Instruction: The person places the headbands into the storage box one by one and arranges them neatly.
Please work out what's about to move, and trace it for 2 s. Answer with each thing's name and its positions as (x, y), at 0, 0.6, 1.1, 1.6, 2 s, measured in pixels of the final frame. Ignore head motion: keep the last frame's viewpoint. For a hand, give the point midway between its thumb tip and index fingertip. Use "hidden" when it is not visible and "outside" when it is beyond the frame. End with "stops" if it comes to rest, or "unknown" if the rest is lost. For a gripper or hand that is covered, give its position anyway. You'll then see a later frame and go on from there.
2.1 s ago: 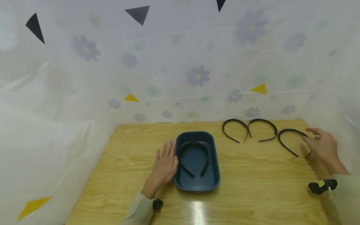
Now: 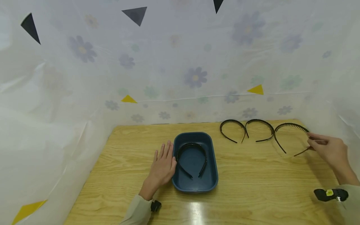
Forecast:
black toothed headband: (292, 135) (284, 132) (275, 130) (265, 130) hidden
right hand: (311, 137) (303, 134) (292, 132) (282, 132) unknown

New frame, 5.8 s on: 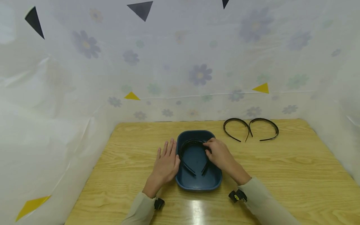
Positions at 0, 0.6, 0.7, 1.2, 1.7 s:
right hand: (205, 148) (205, 149) (205, 148) (211, 143) unknown

